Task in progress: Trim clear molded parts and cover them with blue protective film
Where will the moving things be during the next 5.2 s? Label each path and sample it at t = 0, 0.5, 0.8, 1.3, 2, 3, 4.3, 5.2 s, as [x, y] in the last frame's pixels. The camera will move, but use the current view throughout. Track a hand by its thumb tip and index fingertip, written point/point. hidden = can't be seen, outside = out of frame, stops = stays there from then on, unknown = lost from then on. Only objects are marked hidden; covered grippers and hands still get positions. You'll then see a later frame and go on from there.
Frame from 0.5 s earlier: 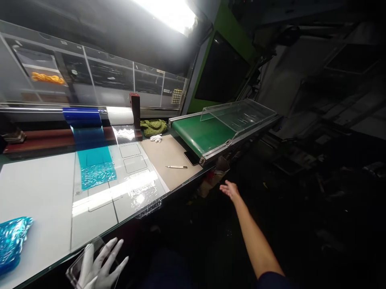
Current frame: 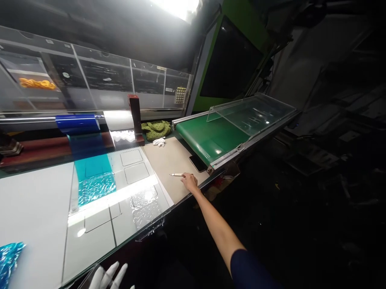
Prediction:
craft knife with pale handle: [178, 175] [184, 170] [186, 212] outside outside outside [177, 179] [183, 181]
clear square molded part: outside [96, 287] outside outside outside outside [100, 266] [121, 211]
right hand: [182, 181]/[182, 179] [183, 170]/[181, 171] [178, 204]/[174, 206] outside unknown

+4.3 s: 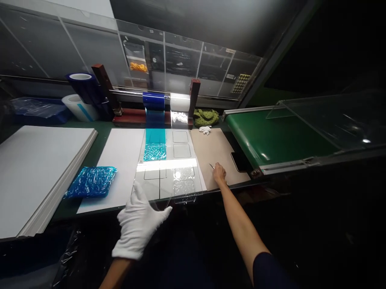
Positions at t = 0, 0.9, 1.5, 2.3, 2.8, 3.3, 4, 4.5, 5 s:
craft knife with pale handle: [214, 169] [219, 172] [219, 172] [219, 172] [219, 172] [219, 172] [219, 172] [219, 172] [207, 175]
clear square molded part: [152, 205] [168, 175] [183, 187] stops
square part in blue film: [155, 152] [155, 152] [155, 152] [155, 152] [154, 156] [152, 161] [148, 210] [145, 206] [145, 206]
blue protective film strip: [156, 133] [156, 133] [156, 133] hidden hidden [155, 139] [154, 160] [151, 158] [151, 158]
left hand: [168, 205]/[132, 183] [178, 169]/[154, 157] [170, 177]/[148, 171] unknown
right hand: [216, 168]/[215, 164] [187, 167]/[189, 146] [187, 154]/[185, 138] [190, 158]/[191, 144] [193, 158]/[192, 152] [161, 161]/[163, 171] [155, 212]/[158, 223] [205, 179]/[203, 179] [202, 171]/[199, 171]

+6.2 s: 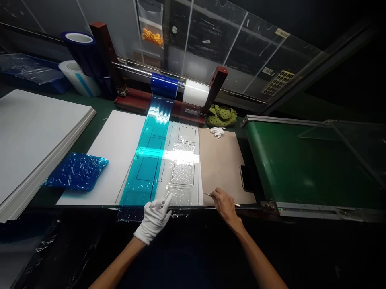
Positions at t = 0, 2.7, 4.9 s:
craft knife with pale handle: [222, 200] [215, 174] [191, 184]
clear square molded part: [179, 197] [162, 172] [147, 174]
left hand: [168, 210]/[171, 198] [174, 174]/[172, 168] [110, 162]/[100, 163]
right hand: [215, 195]/[211, 197] [210, 170]/[208, 170] [191, 183]/[186, 178]

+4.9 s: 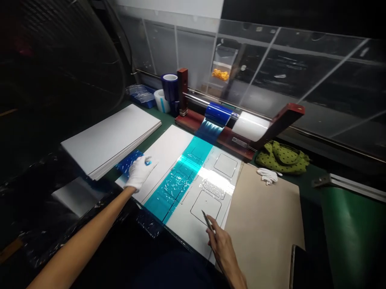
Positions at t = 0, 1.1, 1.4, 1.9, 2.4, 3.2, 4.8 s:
craft knife with pale handle: [210, 226] [176, 210] [186, 220] [174, 209] [180, 201] [181, 173] [187, 203]
square part in blue film: [150, 223] [146, 223] [143, 222] [126, 164] [133, 164] stops
left hand: [151, 169]/[145, 166] [137, 213]/[142, 215] [132, 213]/[137, 216] [109, 164]/[114, 164] [116, 157]/[113, 155] [168, 179]/[169, 172] [163, 194]/[165, 195]
right hand: [208, 229]/[205, 217] [174, 209]/[168, 203] [186, 223]/[182, 213] [172, 209]/[172, 199] [178, 203]/[177, 193] [181, 172]/[175, 168] [184, 205]/[184, 198]

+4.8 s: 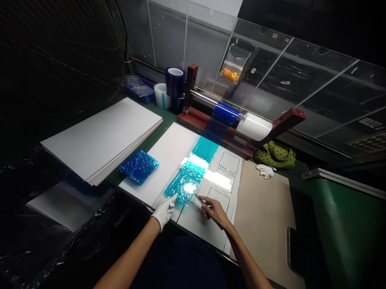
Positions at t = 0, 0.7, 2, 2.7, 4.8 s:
craft knife with pale handle: [204, 201] [203, 202] [244, 204] [264, 219] hidden
clear square molded part: [183, 188] [138, 165] stops
clear protective film strip: [225, 176] [225, 176] [225, 176] [222, 187] hidden
left hand: [176, 194]/[177, 195] [130, 175]/[129, 175] [223, 199]/[228, 180] [217, 205]/[230, 204] unknown
right hand: [202, 204]/[199, 197] [204, 203]/[203, 201] [241, 206]/[238, 205] [259, 224]/[256, 218] outside

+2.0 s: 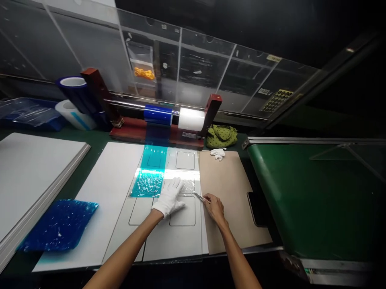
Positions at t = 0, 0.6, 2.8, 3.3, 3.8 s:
craft knife with pale handle: [203, 199] [224, 202] hidden [237, 231] hidden
clear molded pair on sprue: hidden hidden outside [311, 185] hidden
clear protective film strip: [185, 177] [185, 189] hidden [185, 187] [185, 187]
left hand: [185, 205]/[185, 182] [180, 215]/[193, 206] unknown
right hand: [205, 200]/[203, 199] [224, 207]/[221, 202] outside [332, 187]/[316, 177] unknown

